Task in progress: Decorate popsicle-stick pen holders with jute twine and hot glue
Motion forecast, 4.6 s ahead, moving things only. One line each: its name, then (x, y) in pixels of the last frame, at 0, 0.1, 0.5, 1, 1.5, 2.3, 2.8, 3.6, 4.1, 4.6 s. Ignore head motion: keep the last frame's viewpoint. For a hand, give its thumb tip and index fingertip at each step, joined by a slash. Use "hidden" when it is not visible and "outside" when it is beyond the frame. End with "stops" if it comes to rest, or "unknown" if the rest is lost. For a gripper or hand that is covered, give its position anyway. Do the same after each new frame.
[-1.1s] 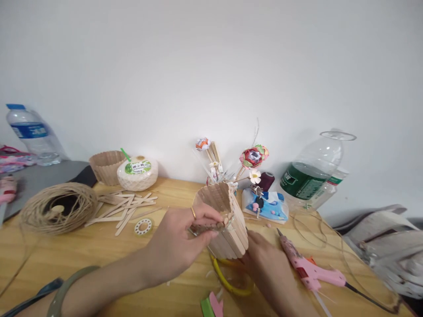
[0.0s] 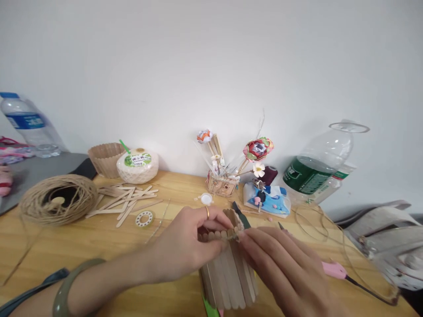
popsicle-stick pen holder: (227, 262) (226, 263) (227, 241) (229, 236) (228, 238) (230, 273) (225, 276) (234, 267) (238, 258) (229, 245)
left hand: (227, 243)/(233, 235) (226, 245)/(232, 238) (224, 247)/(236, 243) (227, 242)/(236, 237) (226, 240)/(232, 238) (226, 253)/(235, 244) (232, 253)/(227, 242) (237, 249)/(227, 240) (240, 251)/(228, 242) (233, 255)/(228, 248)
right hand: (260, 262)/(240, 243) (268, 270)/(240, 246) (250, 254)/(245, 254) unknown

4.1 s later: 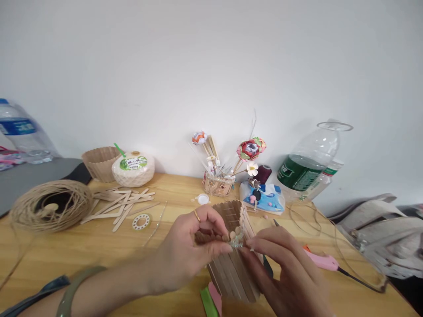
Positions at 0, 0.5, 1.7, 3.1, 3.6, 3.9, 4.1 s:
popsicle-stick pen holder: (231, 254) (223, 242) (263, 278) (288, 226) (295, 224) (292, 222) (292, 221)
pink hot glue gun: (316, 258) (316, 258) (316, 258) hidden (388, 306) (373, 307) (368, 304)
left hand: (234, 247)/(222, 239) (227, 251)/(222, 245) (272, 283)/(269, 263) (285, 237)/(291, 239) (303, 247)/(302, 249) (292, 242)/(294, 245) (287, 238)/(292, 236)
right hand: (251, 245)/(246, 247) (243, 245)/(239, 253) (286, 270)/(282, 260) unknown

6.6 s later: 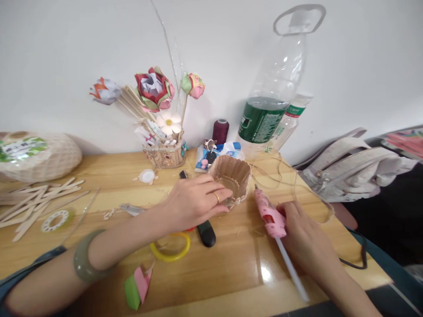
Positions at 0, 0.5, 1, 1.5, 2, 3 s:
popsicle-stick pen holder: (230, 181) (222, 184) (223, 196) (215, 178) (227, 201) (223, 208)
pink hot glue gun: (271, 217) (256, 225) stops
left hand: (229, 206)/(230, 194) (226, 197)/(231, 194) (229, 199)/(232, 195) (224, 197)/(228, 197) (224, 201)/(227, 199) (221, 191)/(223, 191)
right hand: (275, 218)/(277, 216) (259, 212)/(256, 208) (248, 205)/(239, 201) (233, 196)/(242, 217) (237, 194)/(246, 201) (277, 190)/(268, 188)

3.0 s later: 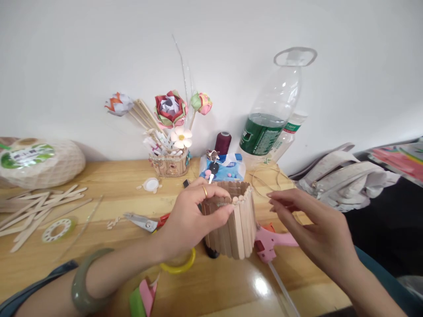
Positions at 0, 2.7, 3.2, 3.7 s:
popsicle-stick pen holder: (231, 220) (241, 210) (241, 212) (222, 182)
pink hot glue gun: (266, 241) hidden hidden (280, 216)
left hand: (228, 204)/(231, 203) (231, 193)/(237, 196) (231, 193)/(237, 195) (208, 169)/(211, 168)

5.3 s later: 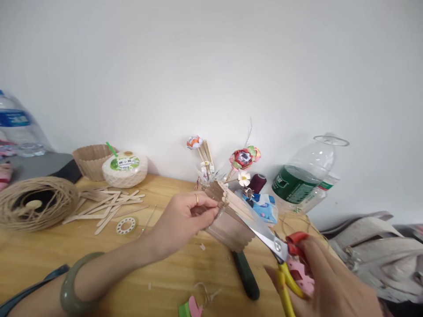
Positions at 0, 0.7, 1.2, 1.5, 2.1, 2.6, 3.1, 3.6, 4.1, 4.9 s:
popsicle-stick pen holder: (229, 217) (231, 228) (229, 227) (224, 217) (223, 239) (228, 246) (211, 216) (216, 222) (227, 223) (230, 226)
red and yellow handled scissors: hidden (267, 240) (266, 240) (296, 238) (262, 238) (272, 243) (271, 258) (265, 261) (254, 266) (254, 266)
left hand: (216, 210)/(221, 210) (219, 219)/(225, 227) (218, 218)/(223, 224) (216, 211)/(219, 212) (214, 207)/(214, 210) (220, 209)/(216, 212) (208, 194)/(204, 190) (216, 202)/(207, 196) (233, 230)/(234, 231) (231, 244)/(237, 244)

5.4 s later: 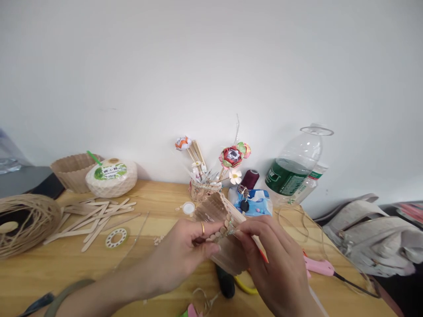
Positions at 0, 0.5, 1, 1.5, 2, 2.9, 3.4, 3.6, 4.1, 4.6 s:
popsicle-stick pen holder: (223, 233) (221, 231) (232, 269) (215, 277) (220, 278) (220, 269) (210, 267) (213, 278) (205, 287) (198, 293)
left hand: (225, 247)/(243, 238) (223, 248)/(242, 240) (216, 253)/(236, 243) (218, 233)/(219, 242) (221, 246)/(218, 258) (221, 236)/(226, 246) (220, 239)/(224, 250) (220, 242)/(224, 254) (219, 251)/(219, 268) (217, 256)/(213, 274)
right hand: (244, 227)/(239, 239) (241, 227)/(237, 238) (243, 226)/(241, 225) (225, 235)/(224, 238) (223, 236)/(226, 249) (227, 237)/(228, 240) (231, 244)/(224, 251) (232, 247)/(226, 252) (228, 250)/(226, 263) (227, 251)/(226, 268)

